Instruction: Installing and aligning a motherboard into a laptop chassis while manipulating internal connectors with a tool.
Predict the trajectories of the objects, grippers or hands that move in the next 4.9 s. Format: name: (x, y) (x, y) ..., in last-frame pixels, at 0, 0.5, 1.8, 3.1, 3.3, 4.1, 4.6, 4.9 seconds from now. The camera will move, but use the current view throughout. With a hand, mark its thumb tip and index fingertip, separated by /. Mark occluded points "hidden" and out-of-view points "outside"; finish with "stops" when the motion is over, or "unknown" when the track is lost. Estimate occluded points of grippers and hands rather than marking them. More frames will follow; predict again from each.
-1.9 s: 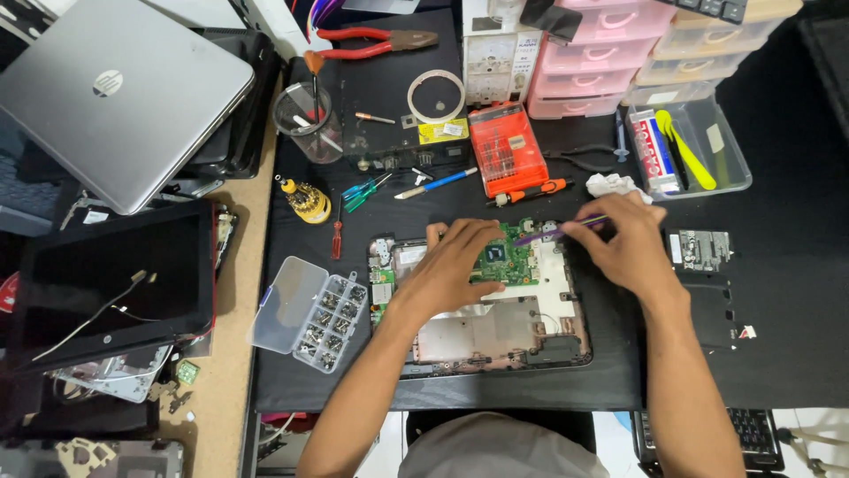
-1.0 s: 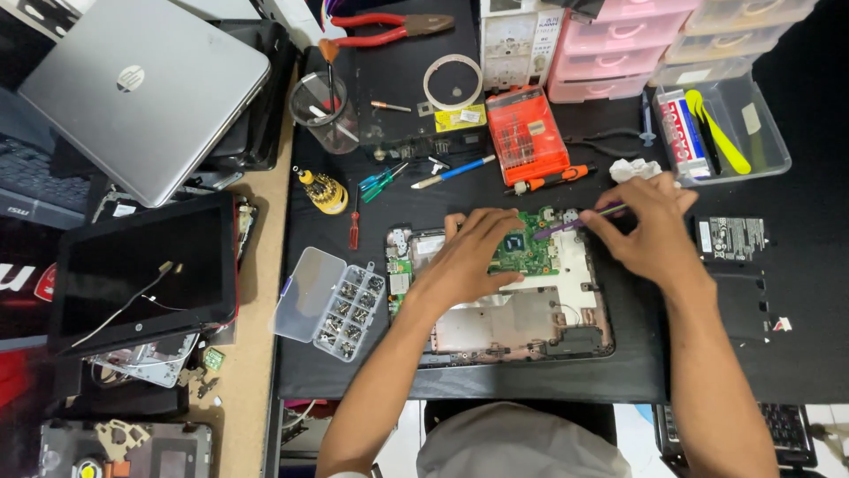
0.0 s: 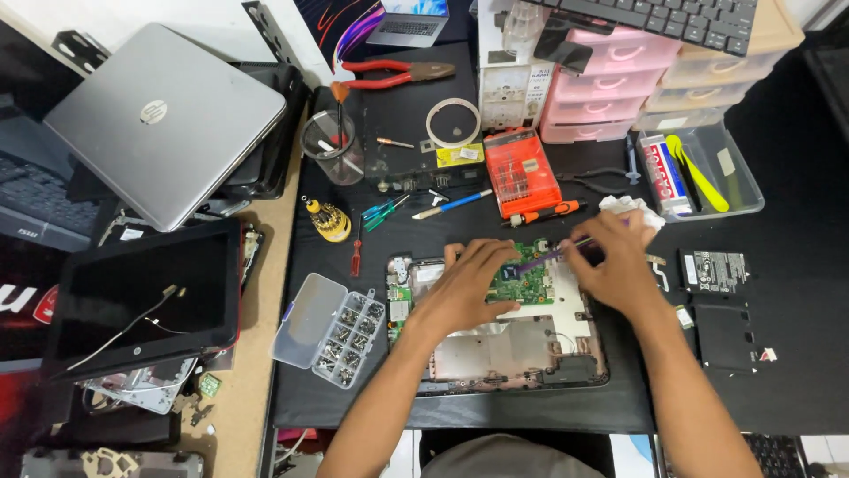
purple brush tool: (562, 252) (582, 242) (566, 245) (561, 244) (591, 238) (591, 229) (597, 229) (599, 225)
left hand: (514, 304)/(517, 257) (514, 305)/(517, 258) (514, 304)/(517, 247) stops
right hand: (566, 245)/(574, 243) (580, 236)/(590, 235) (566, 232)/(582, 237) (555, 236)/(573, 240) (588, 227)/(606, 232) (589, 217)/(605, 225) (591, 218)/(606, 225) (597, 215)/(609, 223)

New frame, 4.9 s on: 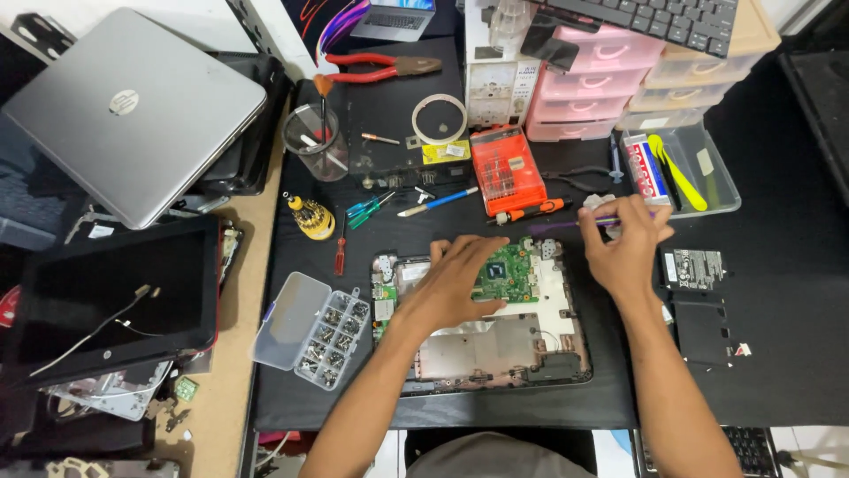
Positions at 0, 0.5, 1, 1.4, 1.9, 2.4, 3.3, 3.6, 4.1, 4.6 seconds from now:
purple brush tool: (582, 223) (584, 223) (580, 227) (566, 237) (556, 242) (544, 251) (525, 261) (524, 272) (505, 269) (486, 239)
left hand: (499, 304)/(505, 241) (497, 304)/(505, 243) (499, 305)/(505, 242) (500, 304)/(505, 242) (497, 302)/(505, 243) (496, 304)/(504, 243) (476, 300)/(497, 237) (474, 300)/(497, 237) (475, 300)/(494, 233) (473, 298)/(481, 237)
right hand: (580, 213)/(592, 221) (579, 213)/(592, 220) (575, 215)/(590, 222) (553, 232)/(564, 235) (548, 242)/(555, 240) (534, 250)/(542, 249) (521, 260)/(527, 259) (515, 266)/(521, 264) (500, 261)/(511, 253) (481, 236)/(490, 225)

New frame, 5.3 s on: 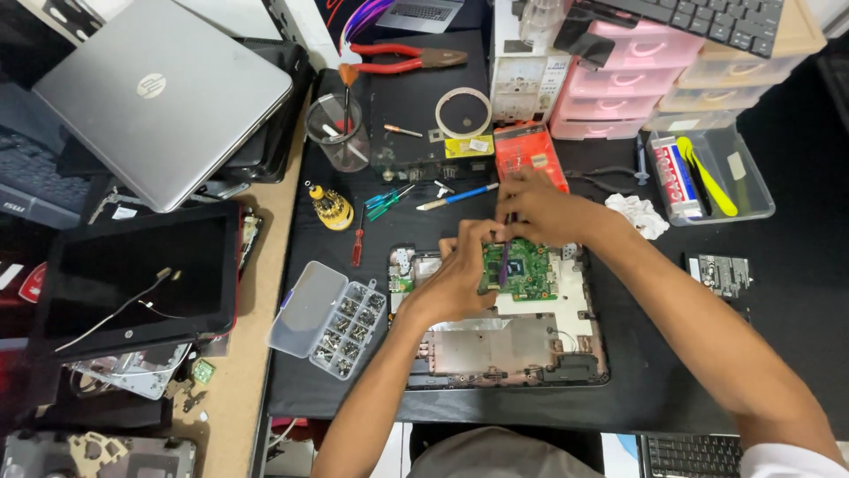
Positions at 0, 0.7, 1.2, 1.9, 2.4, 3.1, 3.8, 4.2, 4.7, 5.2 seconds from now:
purple brush tool: (507, 244) (510, 222) (510, 236) (533, 210) (558, 225) (556, 233) (563, 232) (549, 240) (560, 230) (566, 230)
right hand: (498, 235)/(506, 225) (501, 230)/(510, 217) (503, 232)/(511, 221) (533, 203)/(542, 194) (555, 218)/(565, 218) (553, 226)/(563, 227) (559, 224)/(571, 227) (550, 230)/(563, 234) (555, 222)/(568, 228) (564, 220)/(577, 225)

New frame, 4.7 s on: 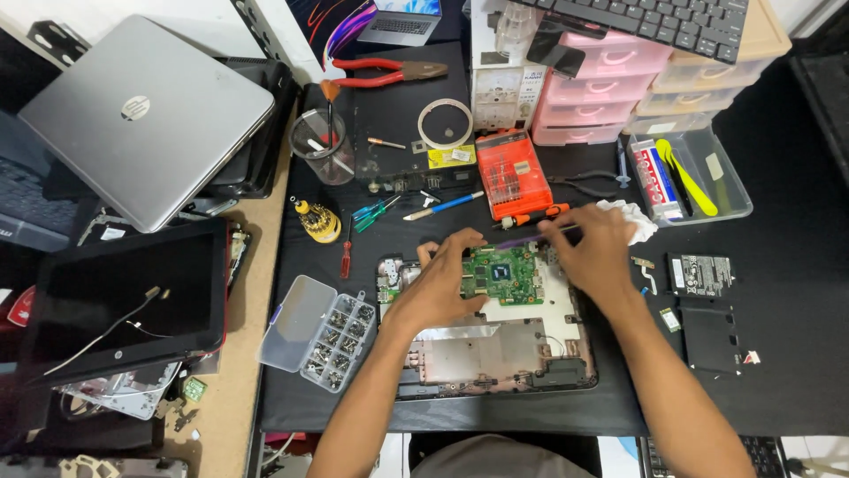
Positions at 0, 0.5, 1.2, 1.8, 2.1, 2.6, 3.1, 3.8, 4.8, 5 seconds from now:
purple brush tool: (544, 236) (550, 236) (522, 241) (534, 236) (514, 240) (528, 234) (533, 231) (514, 245) (501, 241) (496, 240)
left hand: (483, 300)/(480, 245) (482, 301)/(480, 245) (481, 302)/(480, 243) (481, 301)/(478, 244) (481, 301)/(477, 240) (481, 301)/(470, 230) (481, 304)/(465, 224) (481, 305)/(466, 226) (480, 303)/(470, 232) (480, 302)/(472, 232)
right hand: (539, 228)/(552, 234) (547, 226)/(561, 230) (518, 234)/(530, 237) (531, 225)/(540, 228) (511, 230)/(523, 235) (522, 226)/(533, 228) (529, 224)/(544, 230) (509, 234)/(521, 240) (493, 238)/(502, 232) (490, 241)/(501, 233)

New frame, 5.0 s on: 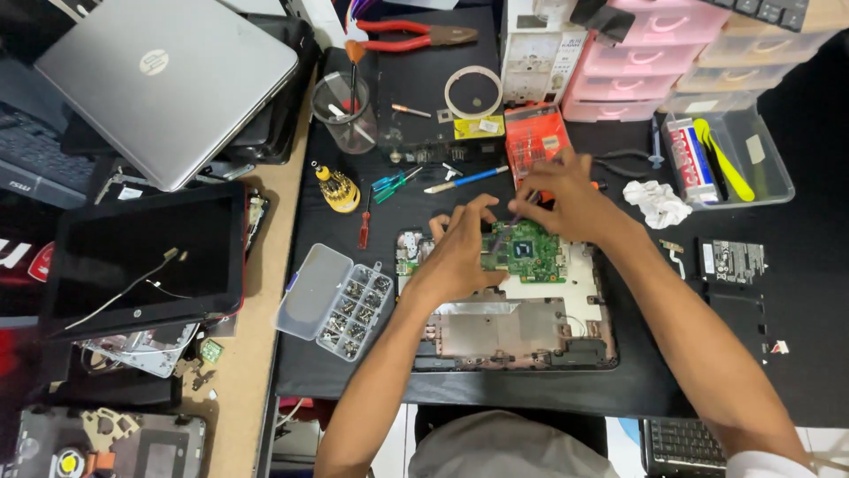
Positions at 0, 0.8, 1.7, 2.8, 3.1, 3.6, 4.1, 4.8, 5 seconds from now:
purple brush tool: (519, 216) (541, 215) (569, 241) (570, 259) (563, 262) (563, 264) (567, 258) (581, 246) (567, 259)
left hand: (500, 278)/(495, 206) (500, 281)/(498, 209) (499, 281)/(498, 211) (501, 273)/(505, 212) (505, 273)/(515, 218) (503, 273)/(528, 205) (505, 274)/(517, 208) (504, 274)/(504, 215) (504, 274)/(503, 216)
right hand: (512, 217)/(524, 210) (531, 222)/(538, 216) (567, 236)/(580, 236) (569, 251)/(575, 250) (558, 253)/(567, 255) (560, 253)/(569, 252) (563, 250)/(569, 250) (575, 237)/(583, 238) (564, 251)/(571, 249)

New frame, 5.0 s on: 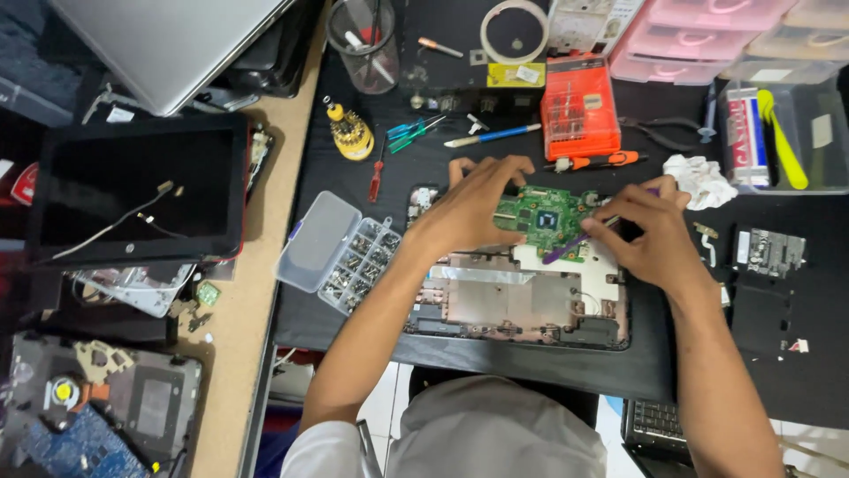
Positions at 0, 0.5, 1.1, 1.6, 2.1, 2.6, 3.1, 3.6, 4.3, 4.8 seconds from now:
purple brush tool: (592, 231) (610, 227) (616, 227) (613, 215) (616, 186) (587, 174) (559, 187) (578, 172) (608, 162) (592, 169)
left hand: (522, 241)/(530, 178) (516, 242)/(530, 175) (517, 242)/(532, 176) (519, 242)/(532, 179) (518, 242)/(533, 179) (519, 243)/(532, 177) (518, 244)/(531, 176) (520, 241)/(532, 171) (520, 241)/(533, 196) (523, 241)/(531, 201)
right hand: (590, 222)/(597, 220) (611, 216)/(616, 216) (614, 216)/(622, 219) (613, 199)/(620, 202) (609, 172)/(617, 178) (573, 166)/(584, 169) (557, 171)/(568, 171) (575, 160)/(590, 167) (610, 147)/(619, 161) (598, 156)/(601, 168)

